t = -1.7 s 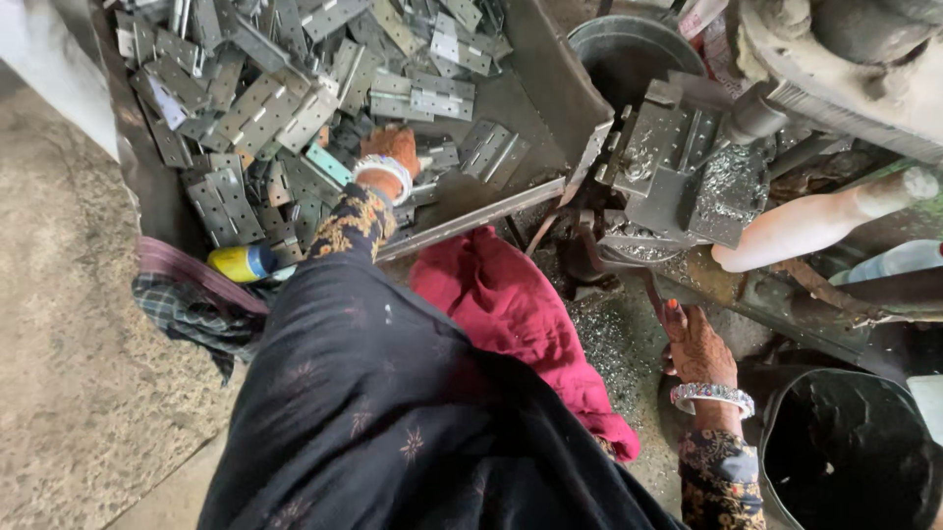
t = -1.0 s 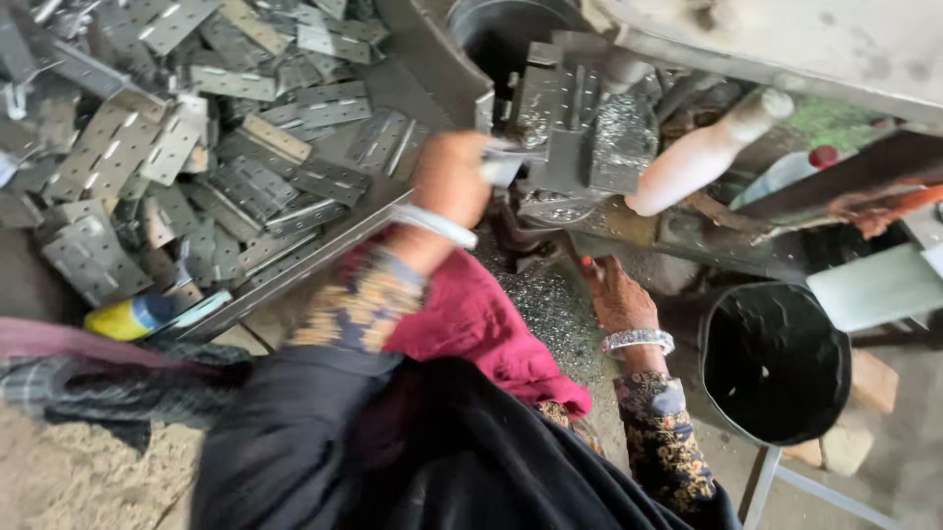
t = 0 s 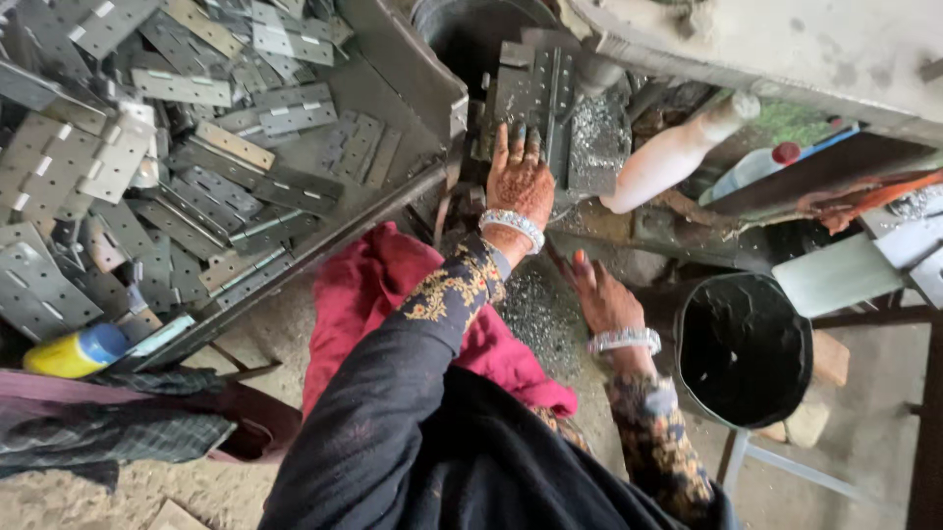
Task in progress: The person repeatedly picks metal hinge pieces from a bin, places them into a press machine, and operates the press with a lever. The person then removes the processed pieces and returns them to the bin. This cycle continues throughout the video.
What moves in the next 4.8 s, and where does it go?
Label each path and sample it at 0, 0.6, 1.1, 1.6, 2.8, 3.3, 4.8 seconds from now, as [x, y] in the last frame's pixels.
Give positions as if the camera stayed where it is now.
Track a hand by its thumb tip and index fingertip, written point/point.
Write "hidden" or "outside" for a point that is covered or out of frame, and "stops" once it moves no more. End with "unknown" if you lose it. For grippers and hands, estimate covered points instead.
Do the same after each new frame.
steel hinge: [545, 118] [536, 96] [542, 105] [541, 158] [549, 132] [551, 108] [552, 91]
steel hinge: [351, 144] [351, 144] [351, 144] [351, 144] [351, 144] [351, 144] [420, 173]
left hand: [544, 169]/[536, 157] [541, 161]/[541, 144] [545, 144]/[540, 132] [541, 206]/[526, 168] [547, 173]/[540, 174] [542, 144]/[538, 118] [417, 172]/[413, 154]
right hand: [577, 274]/[588, 277] [570, 276]/[583, 293] [577, 288]/[594, 273] [577, 271]/[580, 247] [579, 285]/[591, 282] [572, 287]/[583, 292] [573, 269]/[590, 280]

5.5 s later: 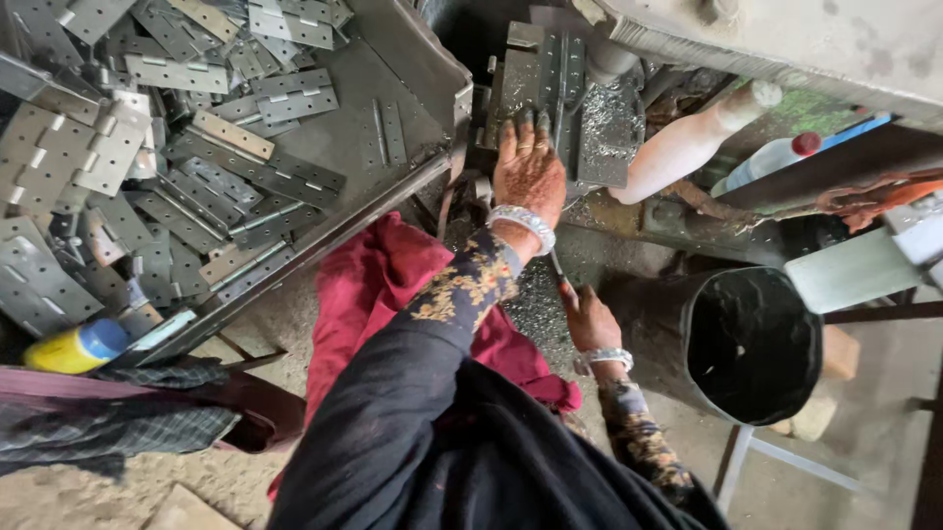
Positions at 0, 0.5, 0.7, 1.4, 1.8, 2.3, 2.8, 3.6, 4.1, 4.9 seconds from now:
metal press lever: [557, 266] [558, 256] [563, 256] [564, 248] [554, 255] [564, 263] [560, 262] stops
steel hinge: [554, 125] [553, 95] [559, 85] [554, 84] [542, 128] [559, 134] [556, 118] [554, 97] [551, 85] [558, 74]
left hand: [546, 163]/[542, 139] [549, 153]/[545, 141] [545, 155]/[547, 137] [547, 134]/[541, 119] [554, 186]/[533, 137] [569, 154]/[563, 156] [549, 168]/[542, 168] [548, 149]/[539, 144] [556, 133]/[547, 121] [380, 147]/[364, 122]
right hand: [570, 285]/[584, 292] [582, 278]/[594, 281] [580, 274]/[589, 277] [579, 275]/[589, 270] [583, 268]/[593, 265] [585, 261]/[592, 245] [572, 282]/[585, 267] [573, 276]/[587, 277] stops

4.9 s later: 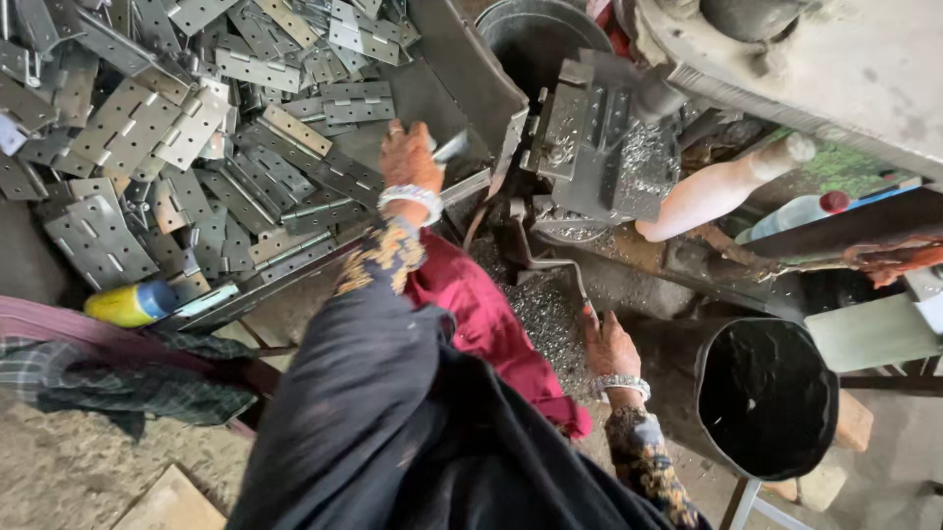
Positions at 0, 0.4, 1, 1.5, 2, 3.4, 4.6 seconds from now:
steel hinge: [439, 149] [595, 171] [610, 135] [611, 126] [609, 127] [583, 212] [605, 140]
left hand: [431, 158]/[420, 133] [584, 182]/[572, 181] [601, 182]/[586, 170] [590, 182]/[597, 155] [590, 167]/[590, 149] [571, 225]/[579, 213] [593, 194]/[584, 192]

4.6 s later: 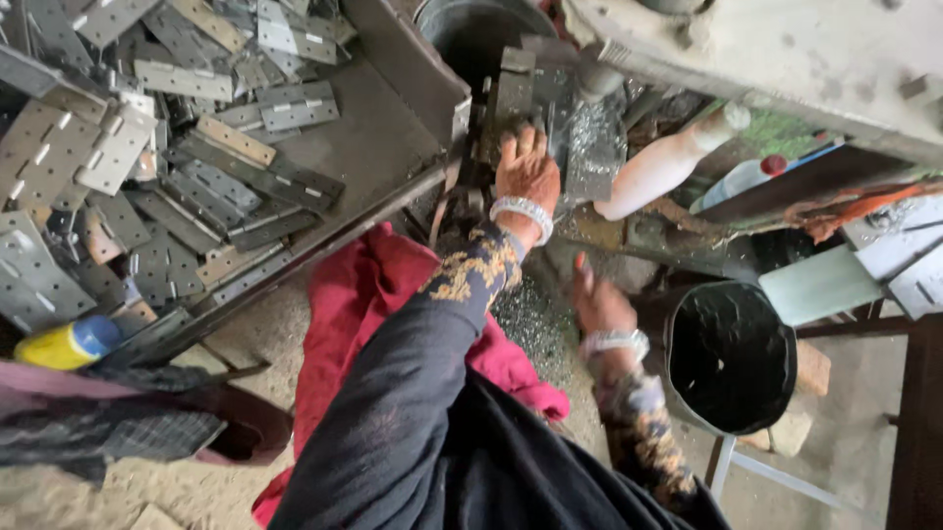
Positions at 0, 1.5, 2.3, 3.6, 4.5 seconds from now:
metal press lever: [557, 268] [551, 286] [550, 262] [554, 272] [534, 263]
steel hinge: [298, 106] [288, 140] [547, 167] [551, 123] [537, 161]
left hand: [544, 179]/[536, 178] [303, 136]/[295, 129] [538, 170]/[537, 156] [536, 177]/[532, 166] [528, 198]/[515, 177]
right hand: [567, 283]/[573, 305] [565, 296]/[582, 288] [566, 274]/[585, 279] [568, 287]/[591, 283] [554, 279]/[574, 286]

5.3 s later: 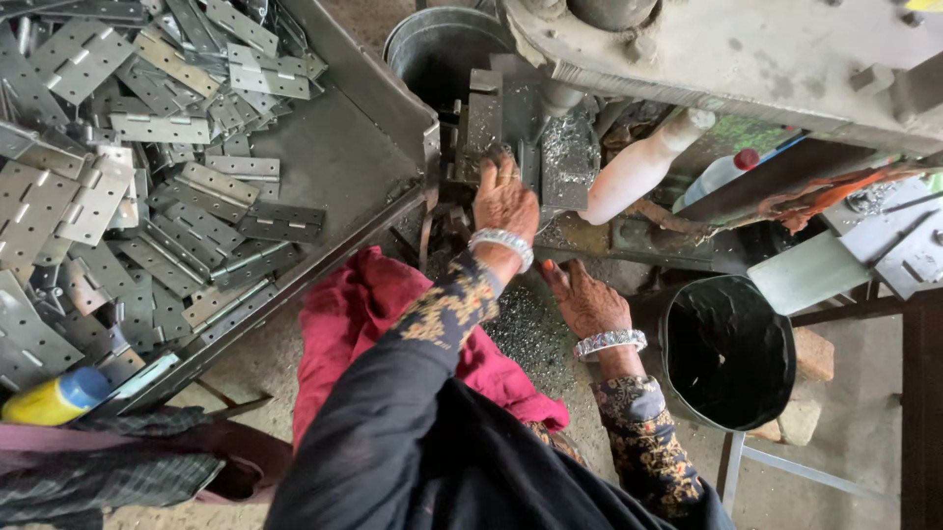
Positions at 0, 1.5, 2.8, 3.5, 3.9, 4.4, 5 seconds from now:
metal press lever: [536, 265] [539, 270] [540, 282] [546, 288] [541, 286] [540, 287] [537, 275]
steel hinge: [519, 165] [521, 136] [500, 109] [515, 119] stops
steel hinge: hidden hidden hidden hidden hidden [282, 198] [259, 176]
left hand: [516, 212]/[508, 204] [521, 180]/[513, 162] [535, 172]/[537, 158] [345, 207]/[342, 206] [276, 208]/[233, 217] [324, 214]/[287, 201] [277, 175]/[273, 184]
right hand: [552, 275]/[573, 280] [553, 291]/[566, 295] [550, 299]/[558, 304] [573, 262]/[597, 265] [562, 264]/[584, 262] [565, 268]/[583, 262] [563, 275]/[577, 275]

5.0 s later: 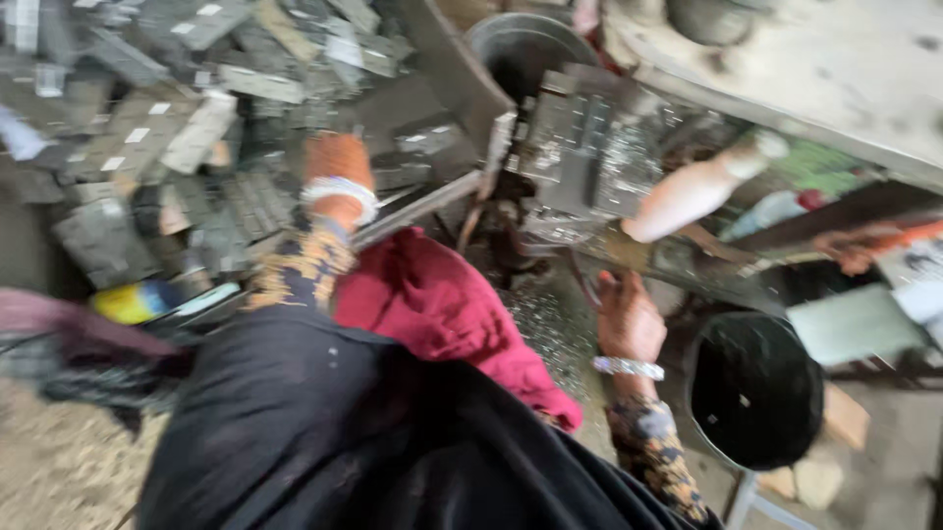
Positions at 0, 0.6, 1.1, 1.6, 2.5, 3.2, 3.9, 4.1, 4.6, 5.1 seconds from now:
metal press lever: [581, 277] [584, 279] [579, 284] [578, 287] [589, 288] [586, 285] [582, 300] [591, 283] [580, 294] [581, 291]
steel hinge: [342, 143] [570, 188] [585, 161] [586, 133] [603, 122] [588, 155] [583, 164] [584, 155] [584, 157] [584, 148]
left hand: [358, 145]/[352, 152] [574, 226]/[562, 200] [590, 196]/[574, 172] [588, 182]/[581, 156] [596, 151]/[593, 133] [602, 181]/[597, 170] [586, 197]/[577, 177] [583, 193]/[577, 178] [580, 188]/[575, 171] [582, 184]/[579, 168]
right hand: [607, 280]/[619, 284] [589, 292]/[610, 294] [592, 313]/[593, 295] [589, 304]/[598, 315] [587, 306]/[597, 324] [587, 309]/[608, 301] [580, 321]/[601, 330] [589, 314]/[610, 319] [587, 314]/[609, 320] [582, 316]/[602, 319]

